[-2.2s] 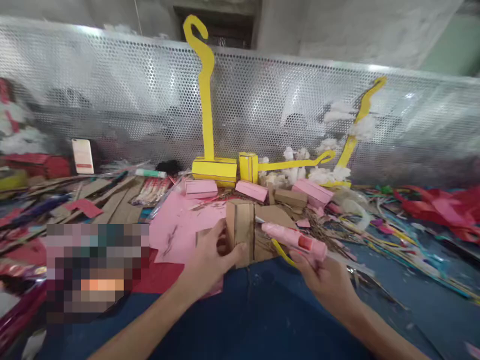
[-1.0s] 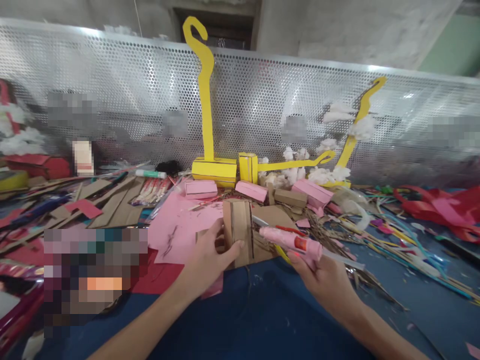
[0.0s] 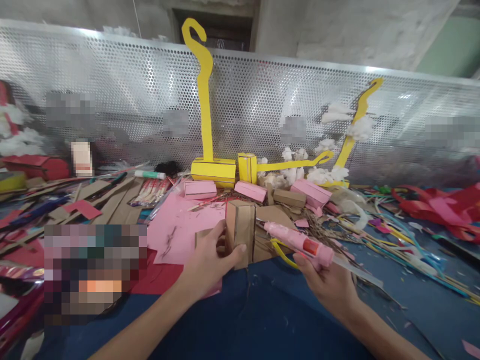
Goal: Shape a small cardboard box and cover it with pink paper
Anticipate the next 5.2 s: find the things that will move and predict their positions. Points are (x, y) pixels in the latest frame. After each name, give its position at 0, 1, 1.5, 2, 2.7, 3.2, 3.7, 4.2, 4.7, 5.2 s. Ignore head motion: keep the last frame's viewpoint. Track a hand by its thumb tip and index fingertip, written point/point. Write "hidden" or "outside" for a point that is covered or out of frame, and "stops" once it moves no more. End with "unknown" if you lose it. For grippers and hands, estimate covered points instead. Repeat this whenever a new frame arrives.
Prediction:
small brown cardboard box: (241, 233) (243, 232) (242, 232) (241, 233) (236, 232) (236, 231) (235, 229) (233, 230) (233, 230) (227, 223)
pink hot glue gun: (303, 244) (307, 240) (305, 240) (312, 234) (320, 226) (365, 247) (417, 271) stops
left hand: (245, 244)/(238, 227) (247, 248)/(240, 229) (246, 247)/(239, 228) (245, 246)/(238, 227) (241, 239)/(236, 224) (240, 238)/(233, 224) (239, 236)/(233, 224) (236, 233)/(232, 223) (236, 232)/(233, 221) (229, 224)/(225, 219)

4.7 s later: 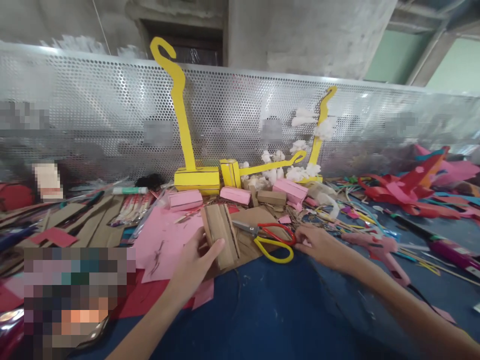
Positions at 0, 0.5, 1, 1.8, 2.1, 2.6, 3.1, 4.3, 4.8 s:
small brown cardboard box: (221, 235) (214, 230) (207, 225) (215, 228) (220, 233) (225, 235) (224, 235) (227, 239) (230, 240)
scissors with red and yellow handles: (263, 234) (265, 245) stops
thin metal craft knife: hidden hidden (251, 234) (266, 213) (271, 214) (274, 227) stops
left hand: (223, 237)/(220, 227) (216, 230)/(213, 225) (207, 226)/(207, 222) (214, 229)/(211, 222) (219, 233)/(217, 224) (229, 243)/(220, 221) (230, 244)/(223, 224) (233, 247)/(229, 230) (234, 248)/(228, 229)
right hand: (297, 242)/(299, 244) (339, 220)/(336, 220) (268, 245)/(273, 249) (265, 228)/(270, 236) (263, 231)/(266, 229) (259, 231)/(261, 234) (256, 234)/(259, 239) (255, 235)/(252, 248) (260, 230)/(259, 241)

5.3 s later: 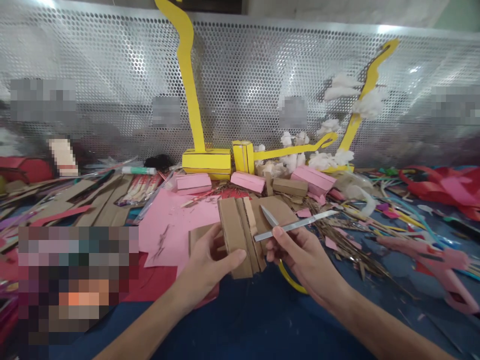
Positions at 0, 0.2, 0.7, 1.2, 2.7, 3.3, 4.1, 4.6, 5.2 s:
small brown cardboard box: (242, 236) (242, 237) (246, 241) (247, 242) (252, 252) (245, 246) (237, 233) (239, 230) (246, 236)
thin metal craft knife: (295, 225) (295, 226) (297, 224) (297, 225) (303, 222) (299, 226) (297, 229) (297, 230) (282, 233)
left hand: (247, 250)/(241, 223) (247, 250)/(240, 223) (245, 246)/(245, 224) (245, 248)/(246, 224) (249, 259)/(247, 224) (243, 248)/(243, 222) (250, 262)/(233, 219) (244, 258)/(231, 214) (254, 268)/(234, 221)
right hand: (275, 228)/(270, 243) (274, 230)/(269, 242) (280, 224)/(275, 239) (279, 225)/(273, 242) (288, 220)/(281, 235) (281, 224)/(277, 240) (280, 228)/(274, 238) (276, 238)/(279, 242) (262, 250)/(271, 255)

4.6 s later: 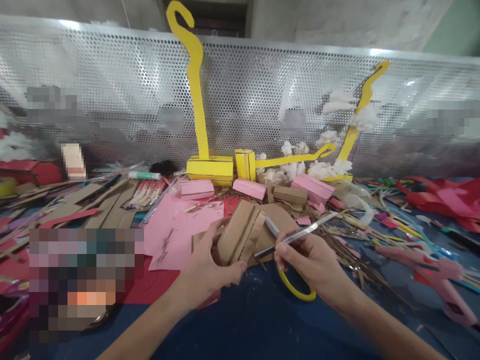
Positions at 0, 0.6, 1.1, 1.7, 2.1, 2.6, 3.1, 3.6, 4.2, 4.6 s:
small brown cardboard box: (241, 235) (248, 242) (249, 244) (253, 250) (253, 252) (253, 251) (254, 254) stops
thin metal craft knife: (296, 236) (282, 239) (277, 238) (280, 243) (283, 247) (283, 247) (287, 246) (291, 250) stops
left hand: (245, 263)/(234, 220) (255, 272)/(236, 227) (255, 274)/(243, 225) (257, 289)/(248, 229) (258, 292)/(249, 229) (257, 289)/(251, 230) (258, 291)/(249, 230) (258, 293)/(250, 231) (258, 291)/(249, 231) (259, 286)/(251, 232)
right hand: (277, 243)/(279, 248) (263, 255)/(272, 261) (272, 240)/(279, 252) (274, 246)/(267, 227) (278, 249)/(266, 228) (277, 250)/(266, 229) (277, 251)/(268, 228) (269, 274)/(262, 238) (267, 272)/(266, 232) (265, 275)/(264, 240)

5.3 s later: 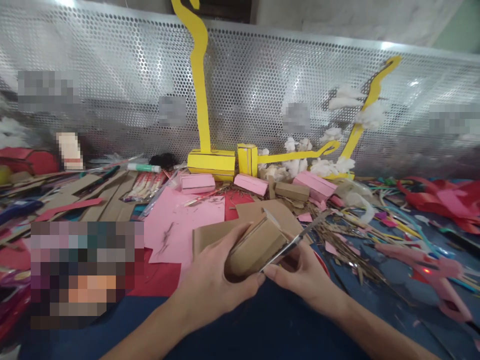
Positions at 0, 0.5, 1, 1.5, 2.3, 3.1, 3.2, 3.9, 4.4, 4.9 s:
small brown cardboard box: (257, 249) (240, 248) (239, 246) (250, 256) (245, 252) (237, 244) (237, 244) (236, 243) (238, 245) (252, 247)
thin metal craft knife: (295, 242) (245, 219) (237, 218) (255, 226) (245, 224) (241, 214) (241, 214) (248, 214) (253, 215) (285, 233)
left hand: (262, 273)/(253, 224) (243, 236)/(244, 233) (237, 231)/(243, 243) (257, 248)/(255, 237) (246, 238)/(250, 250) (245, 236)/(235, 225) (244, 235)/(236, 225) unknown
right hand: (263, 268)/(260, 240) (274, 244)/(256, 226) (266, 255)/(261, 255) (259, 267)/(270, 269) (262, 258)/(264, 267) (246, 286)/(255, 283) (246, 285)/(254, 283) (242, 289)/(250, 281) (251, 272)/(255, 275) (275, 248)/(266, 242)

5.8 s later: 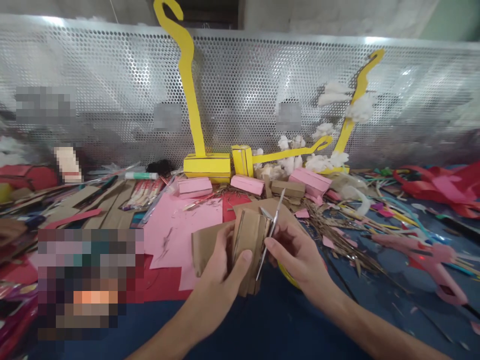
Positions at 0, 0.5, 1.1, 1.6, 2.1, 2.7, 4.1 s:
small brown cardboard box: (248, 248) (237, 237) (187, 202) (227, 228) (237, 236) (253, 258) (252, 265)
thin metal craft knife: (271, 233) (260, 237) (232, 228) hidden hidden hidden hidden
left hand: (247, 248)/(242, 225) (234, 234)/(224, 220) (207, 216)/(184, 203) (233, 228)/(220, 209) (243, 237)/(229, 218) (258, 261)/(248, 233) (245, 262)/(250, 231)
right hand: (266, 239)/(273, 244) (272, 230)/(274, 233) (269, 236)/(267, 240) (270, 243)/(267, 225) (265, 263)/(253, 228) (271, 267)/(256, 224) (273, 257)/(259, 236)

